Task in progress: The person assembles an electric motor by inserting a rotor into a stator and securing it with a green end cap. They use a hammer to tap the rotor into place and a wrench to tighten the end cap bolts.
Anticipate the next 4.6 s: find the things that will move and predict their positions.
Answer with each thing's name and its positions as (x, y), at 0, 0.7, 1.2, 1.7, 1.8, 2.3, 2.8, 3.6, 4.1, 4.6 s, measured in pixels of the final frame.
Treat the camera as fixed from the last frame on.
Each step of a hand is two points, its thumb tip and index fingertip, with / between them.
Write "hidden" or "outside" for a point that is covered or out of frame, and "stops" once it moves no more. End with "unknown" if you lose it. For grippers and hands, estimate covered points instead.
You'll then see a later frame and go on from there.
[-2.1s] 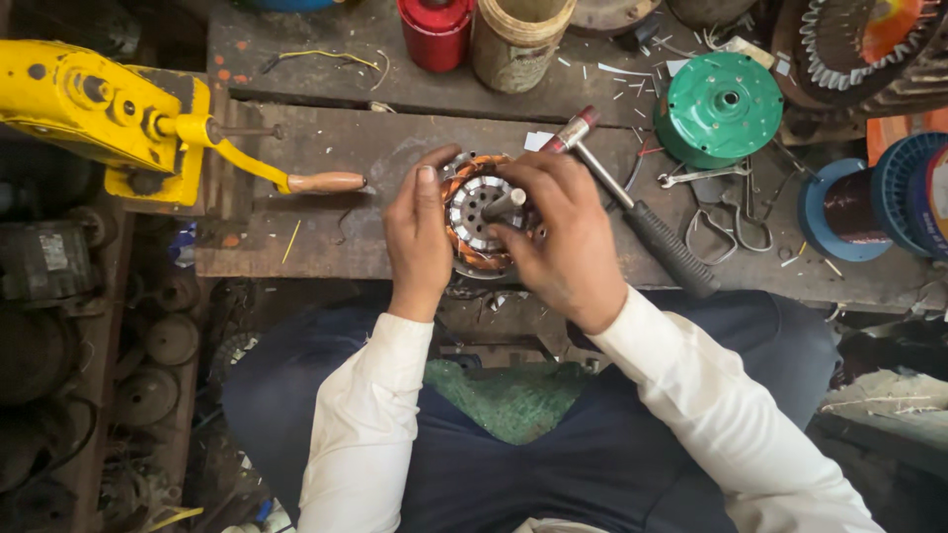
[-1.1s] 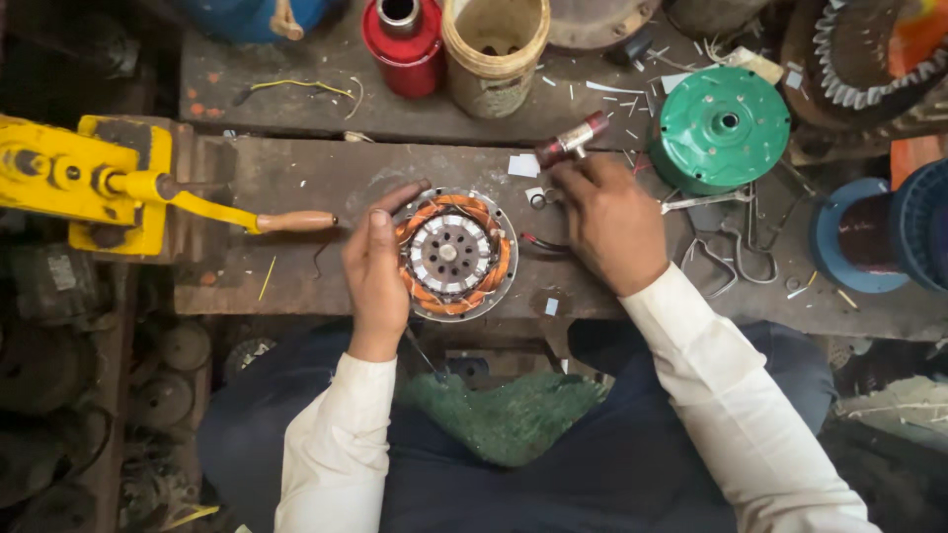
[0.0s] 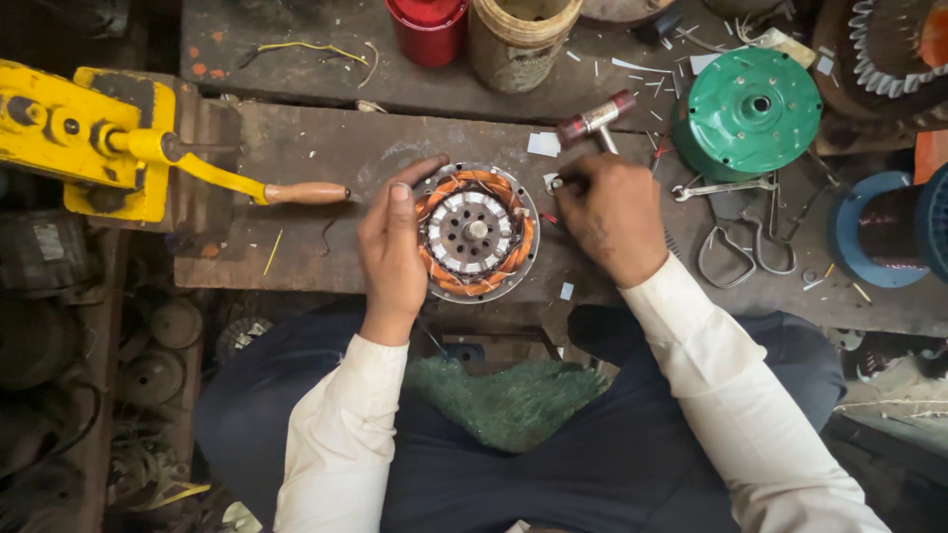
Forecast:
green motor end cap: (751, 111) (751, 111) (751, 111) (751, 111) (751, 111) (751, 111) (751, 111) (751, 111) (721, 100) (706, 87)
small metal washer: (557, 184) (516, 199) (480, 204) (470, 215) (468, 220) (474, 224) (481, 228) hidden hidden hidden
left hand: (398, 186)/(436, 166) (408, 188)/(431, 166) (475, 217)/(463, 192) (464, 218)/(463, 204) (462, 219)/(463, 212) (460, 222)/(461, 220) (463, 238)/(465, 214) (468, 238)/(465, 220) (480, 240)/(471, 212) (476, 239)/(459, 209)
right hand: (568, 181)/(566, 173) (533, 199)/(525, 180) (504, 207)/(499, 181) (490, 226)/(486, 196) (485, 235)/(485, 202) (487, 238)/(488, 210) (492, 248)/(497, 214) (493, 228)/(489, 210) (666, 126)/(722, 72) (652, 139)/(745, 49)

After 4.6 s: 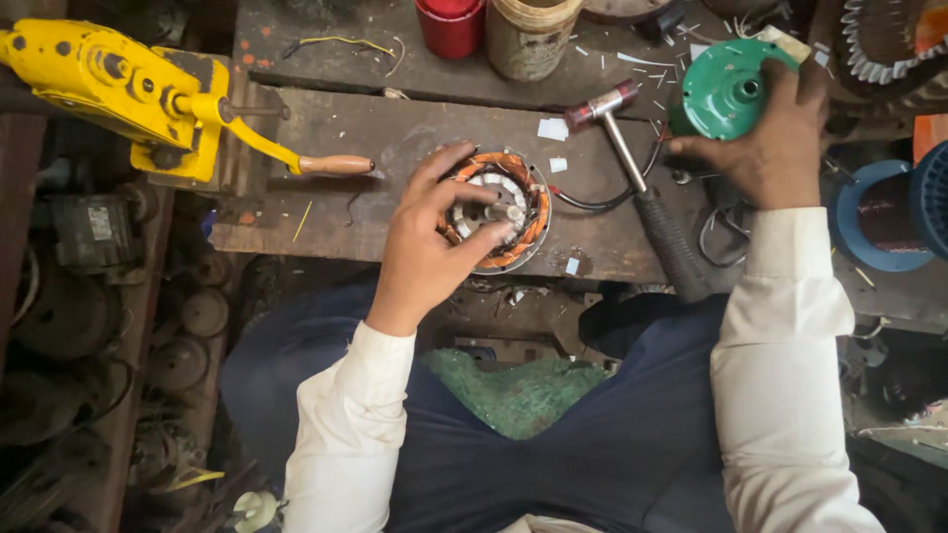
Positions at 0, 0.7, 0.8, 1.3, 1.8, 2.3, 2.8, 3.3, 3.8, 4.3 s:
electric motor body with copper windings and shaft: (492, 212) (462, 213) (457, 211) (463, 195) (455, 179) (448, 186) (513, 218) (524, 229) (516, 194) (515, 194)
green motor end cap: (735, 93) (529, 207) (526, 213) (529, 192) (525, 196) (510, 195) (529, 251) (541, 254) (548, 213) (542, 210)
left hand: (501, 228)/(486, 197) (429, 166)/(471, 155) (431, 169)/(473, 155) (462, 193)/(469, 142) (473, 195)/(448, 127) (488, 197)/(454, 153) (525, 297)/(485, 169) (531, 290)/(489, 177) (535, 251)/(471, 156) (536, 248)/(472, 155)
right hand: (678, 142)/(776, 58) (536, 302)/(593, 160) (528, 298)/(571, 173) (522, 281)/(564, 167) (491, 288)/(551, 170) (501, 275)/(540, 166) (550, 302)/(546, 161) (553, 291)/(562, 164) (557, 281)/(565, 258) (576, 259)/(550, 282)

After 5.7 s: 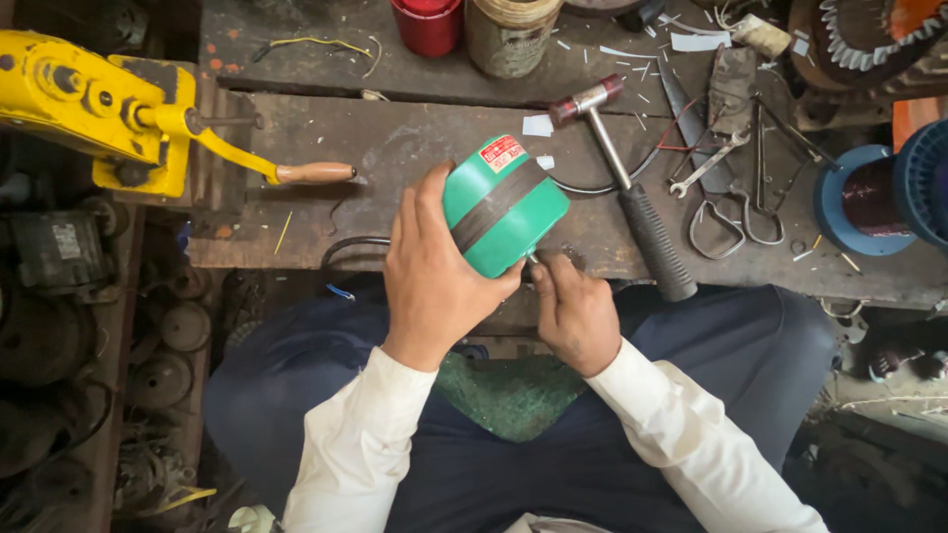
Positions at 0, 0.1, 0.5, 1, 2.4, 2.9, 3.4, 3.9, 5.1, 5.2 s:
red-headed hammer with black grip: (627, 185) (627, 185) (627, 185) (627, 185) (627, 185) (649, 187) outside (826, 278) (658, 156) (658, 156)
left hand: (518, 254)/(447, 159) (518, 254)/(449, 160) (518, 253)/(449, 159) (519, 255)/(445, 158) (519, 253)/(450, 157) (524, 255)/(425, 169) (529, 259)/(447, 178) (530, 258)/(446, 179) (526, 244)/(436, 166) (528, 244)/(437, 164)
right hand: (540, 270)/(538, 260) (537, 270)/(537, 260) (545, 266)/(535, 275) (532, 274)/(542, 263) (533, 269)/(540, 256) (638, 230)/(675, 202) (759, 380)/(720, 341) (726, 287)/(710, 305) (544, 268)/(561, 258) (551, 261)/(561, 255)

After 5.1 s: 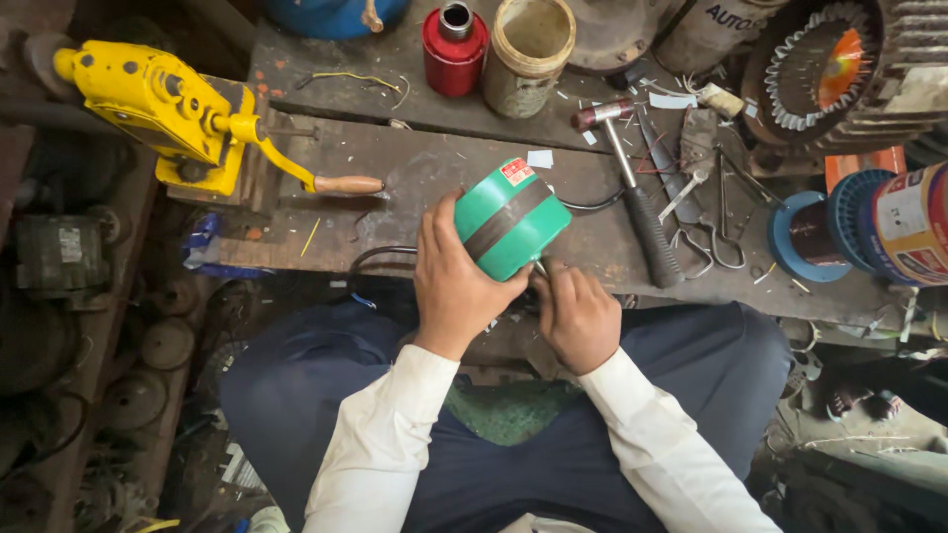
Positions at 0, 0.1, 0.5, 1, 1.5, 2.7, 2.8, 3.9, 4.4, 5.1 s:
right hand: (542, 280)/(555, 272) (547, 275)/(555, 271) (550, 278)/(562, 266) (552, 274)/(560, 264) (557, 273)/(558, 265) (550, 280)/(553, 269) (551, 280)/(545, 280) (548, 282)/(547, 280) (561, 268)/(539, 297) (560, 268)/(538, 297)

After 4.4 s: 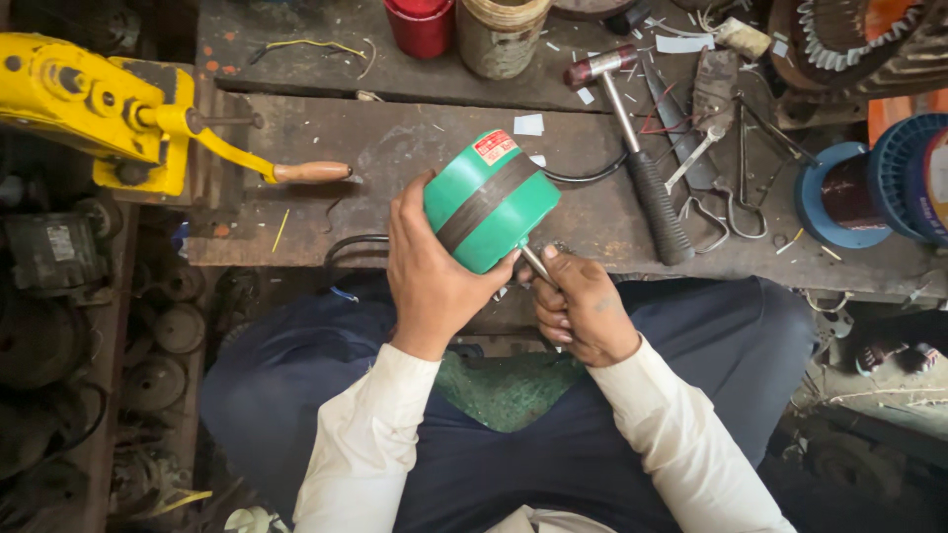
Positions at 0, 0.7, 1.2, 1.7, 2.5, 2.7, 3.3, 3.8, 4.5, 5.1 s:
electric motor body with copper windings and shaft: (483, 194) (484, 194) (479, 194) (480, 188) (489, 188) (496, 183) (506, 234) (497, 208) (449, 178) (453, 157)
green motor end cap: (508, 225) (509, 225) (504, 225) (503, 219) (516, 219) (527, 218) (535, 293) (533, 248) (493, 212) (477, 207)
left hand: (512, 246)/(430, 172) (513, 247)/(430, 174) (510, 248)/(428, 175) (508, 245)/(426, 169) (509, 263)/(462, 152) (511, 256)/(484, 134) (527, 327)/(497, 260) (504, 280)/(470, 194) (439, 230)/(409, 157) (394, 171)/(419, 148)
right hand: (554, 248)/(530, 278) (552, 248)/(529, 278) (535, 268)/(540, 256) (544, 247)/(540, 257) (568, 214)/(570, 190) (564, 209)/(566, 174) (539, 258)/(563, 210) (547, 232)/(560, 181) (503, 247)/(557, 185) (446, 279)/(502, 190)

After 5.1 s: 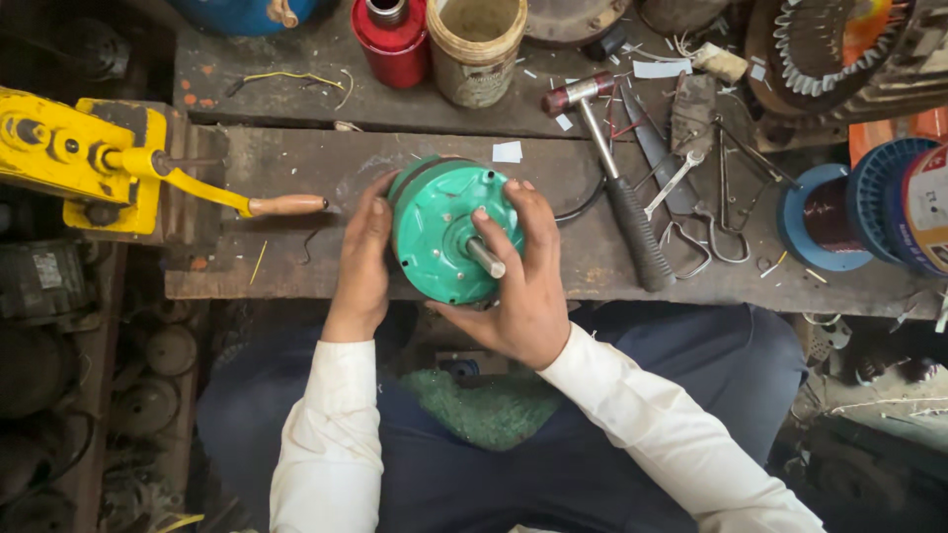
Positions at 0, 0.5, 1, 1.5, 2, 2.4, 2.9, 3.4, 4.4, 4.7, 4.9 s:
green motor end cap: (458, 232) (466, 242) (464, 243) (475, 266) (468, 265) (471, 266) (478, 274) (479, 265) (484, 271) (483, 273) (478, 260)
right hand: (434, 306)/(479, 215) (515, 307)/(496, 241) (455, 309)/(469, 250) (453, 328)/(485, 272) (458, 334)/(476, 269) (462, 332)/(482, 273) (451, 327)/(490, 284) (439, 328)/(496, 270) (436, 333)/(502, 277) (438, 333)/(504, 274) (436, 322)/(501, 261)

